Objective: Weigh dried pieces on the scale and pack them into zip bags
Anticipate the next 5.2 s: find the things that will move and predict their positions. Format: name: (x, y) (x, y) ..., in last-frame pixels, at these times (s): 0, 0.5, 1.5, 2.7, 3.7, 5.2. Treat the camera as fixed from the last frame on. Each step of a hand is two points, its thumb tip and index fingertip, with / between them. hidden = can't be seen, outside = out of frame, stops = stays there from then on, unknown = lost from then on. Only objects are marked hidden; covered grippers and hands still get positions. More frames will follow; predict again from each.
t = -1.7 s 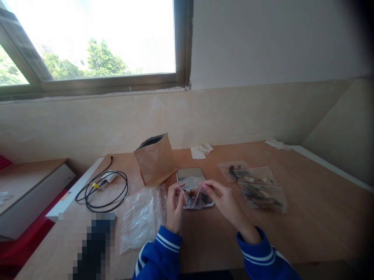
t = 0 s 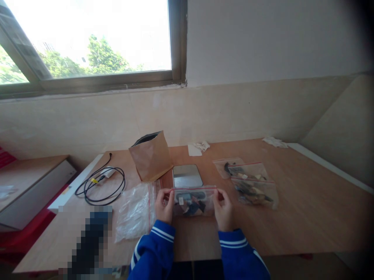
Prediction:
left hand: (173, 192)/(173, 192) (175, 193)/(175, 192) (176, 193)/(175, 193) (179, 195)/(178, 196) (182, 197)/(181, 197) (181, 198)/(181, 199)
right hand: (215, 192)/(213, 193) (217, 192)/(215, 192) (213, 192)/(214, 192) (208, 193)/(206, 192) (204, 197)/(202, 195) (203, 198)/(201, 192)

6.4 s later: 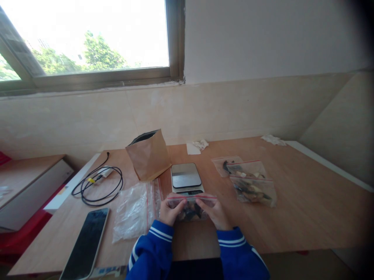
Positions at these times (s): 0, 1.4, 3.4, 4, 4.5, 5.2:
clear zip bag of dried pieces: (191, 208) (190, 210) (203, 199) (209, 171) (209, 170) (205, 170)
brown paper pouch with red label: (148, 156) (148, 156) (148, 156) (148, 156) (148, 156) (159, 173)
left hand: (186, 201)/(185, 200) (190, 202)/(187, 203) (168, 190)/(184, 195) (179, 196)/(180, 190) (153, 175)/(127, 168) (148, 179)/(146, 174)
right hand: (196, 200)/(195, 198) (192, 201)/(192, 205) (226, 176)/(220, 187) (209, 167)/(213, 158) (205, 171)/(205, 166) (166, 178)/(164, 182)

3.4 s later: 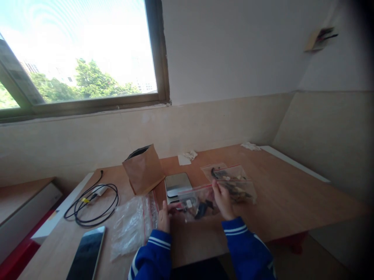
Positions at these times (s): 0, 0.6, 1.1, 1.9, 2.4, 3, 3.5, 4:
clear zip bag of dried pieces: (196, 205) (200, 180) (201, 179) (196, 178) stops
brown paper pouch with red label: (144, 170) (144, 170) (144, 170) (154, 186) (161, 191) (160, 191) (158, 187) (157, 182)
handful of dark dried pieces: hidden hidden hidden hidden hidden hidden (167, 187) (177, 179)
left hand: (164, 200)/(179, 205) (174, 205)/(175, 200) (149, 188)/(124, 184) (144, 193)/(142, 189) (142, 193)/(142, 189) stops
right hand: (213, 181)/(210, 192) (200, 176)/(203, 167) (197, 180)/(197, 175) (161, 189)/(160, 193) unknown

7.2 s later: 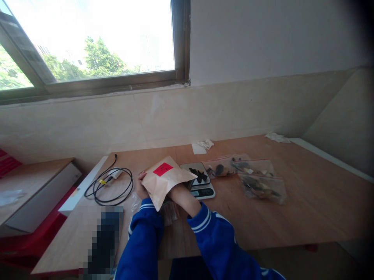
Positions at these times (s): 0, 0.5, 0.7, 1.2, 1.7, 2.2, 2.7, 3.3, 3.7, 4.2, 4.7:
brown paper pouch with red label: (165, 179) (169, 182) (167, 181) (165, 176) (166, 175) (166, 169) (152, 157) stops
handful of brown and tan dried pieces: hidden hidden hidden hidden (182, 177) (198, 163) (190, 176) (190, 166) (197, 165) (193, 163) (184, 171)

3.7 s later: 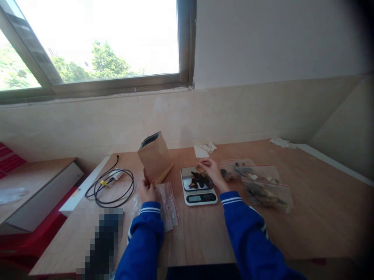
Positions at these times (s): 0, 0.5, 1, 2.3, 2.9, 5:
brown paper pouch with red label: (155, 159) (155, 159) (156, 158) (156, 158) (156, 158) (170, 175)
handful of brown and tan dried pieces: (199, 169) (196, 167) (187, 174) stops
right hand: (199, 163)/(200, 162) (195, 164)/(196, 162) (196, 169)/(194, 167) (206, 172)/(206, 174) (189, 175)/(187, 177) unknown

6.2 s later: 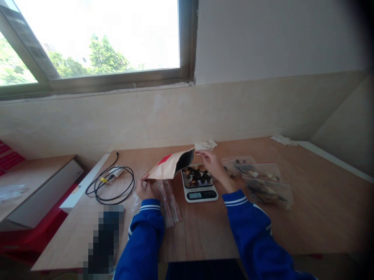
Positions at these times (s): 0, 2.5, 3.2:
brown paper pouch with red label: (171, 165) (172, 173) (164, 164)

